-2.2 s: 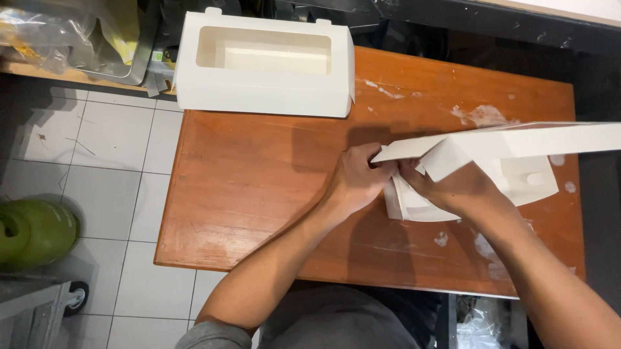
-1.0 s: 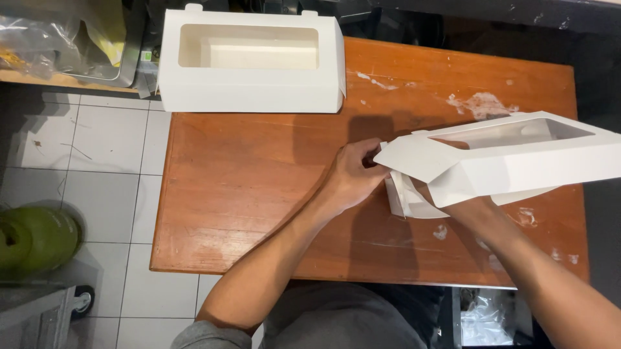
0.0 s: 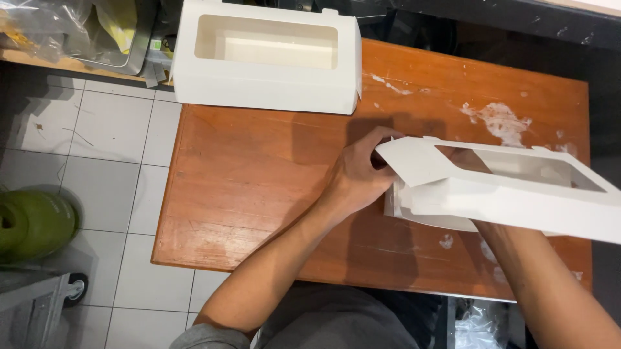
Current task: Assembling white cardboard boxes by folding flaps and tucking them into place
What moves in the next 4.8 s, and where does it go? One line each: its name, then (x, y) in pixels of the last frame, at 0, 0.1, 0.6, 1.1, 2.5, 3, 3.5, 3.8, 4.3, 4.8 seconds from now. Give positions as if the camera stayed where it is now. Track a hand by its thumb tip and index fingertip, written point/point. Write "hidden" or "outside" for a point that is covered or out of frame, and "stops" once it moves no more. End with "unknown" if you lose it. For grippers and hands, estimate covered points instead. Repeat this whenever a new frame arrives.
white cardboard box with window lid: (490, 189) (491, 189) (490, 183) (493, 186) (499, 175) (495, 178) (513, 171) (513, 167) (498, 164) (508, 176)
left hand: (396, 167)/(403, 137) (395, 166)/(405, 136) (389, 161)/(387, 137) (386, 156)/(391, 164) (378, 166)/(390, 166) (379, 160)/(393, 161) (393, 161)/(402, 166) (408, 162)/(411, 169) (401, 161)/(404, 165) (389, 157)/(389, 166)
right hand: (418, 168)/(425, 167) (418, 166)/(424, 165) (422, 161)/(428, 162) (422, 148)/(428, 156) (412, 158)/(409, 167) (414, 156)/(410, 162) (412, 161)/(413, 162) (418, 156)/(423, 154) (414, 159)/(427, 150) (430, 173)/(435, 178)

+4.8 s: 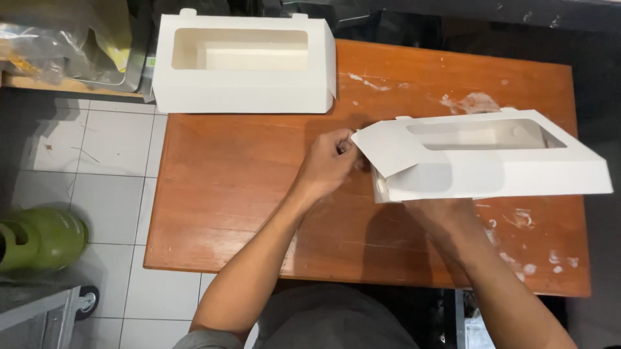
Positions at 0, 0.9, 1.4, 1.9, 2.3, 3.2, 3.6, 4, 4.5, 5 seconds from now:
white cardboard box with window lid: (475, 158) (476, 155) (472, 151) (466, 154) (468, 144) (420, 161) (416, 144) (424, 162) (390, 192) (400, 169)
left hand: (360, 149)/(361, 157) (377, 190)/(371, 197) (378, 184)/(373, 193) (374, 184)/(369, 191) (355, 177)/(355, 182) (291, 198)/(275, 213) (296, 200)/(274, 187) (454, 242)/(448, 231) (489, 193)/(490, 166) (498, 197)/(486, 153)
right hand: (403, 162)/(410, 166) (392, 163)/(399, 160) (397, 204)/(402, 195) (385, 184)/(400, 186) (415, 176)/(429, 196) (523, 127)/(519, 105) (507, 139)/(502, 112) (501, 158)/(501, 139) (478, 187)/(483, 181) (481, 180)/(480, 161)

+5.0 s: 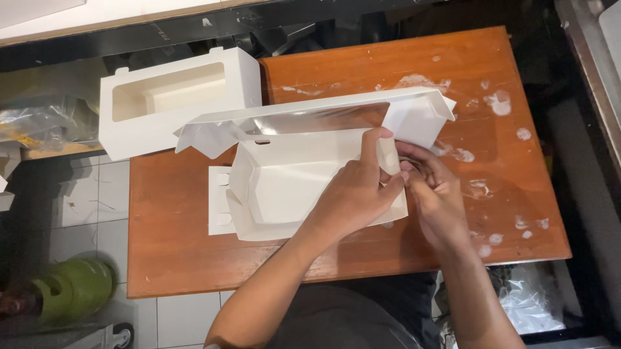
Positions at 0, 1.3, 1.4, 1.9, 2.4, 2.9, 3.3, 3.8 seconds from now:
white cardboard box with window lid: (318, 170) (316, 190) (317, 191) (315, 180) (314, 163) (315, 171) (314, 164) (317, 162)
left hand: (401, 180)/(390, 139) (396, 188)/(393, 187) (394, 186)/(391, 187) (396, 161)/(387, 171) (390, 155)/(382, 168) (399, 170)/(390, 174) (391, 169)/(388, 170) (395, 163)/(393, 166)
right hand: (402, 165)/(399, 146) (396, 157)/(400, 164) (400, 160)/(403, 160) (401, 168)/(400, 161) (399, 168)/(398, 162) (403, 166)/(399, 166) (405, 164)/(407, 161) (400, 159)/(401, 151)

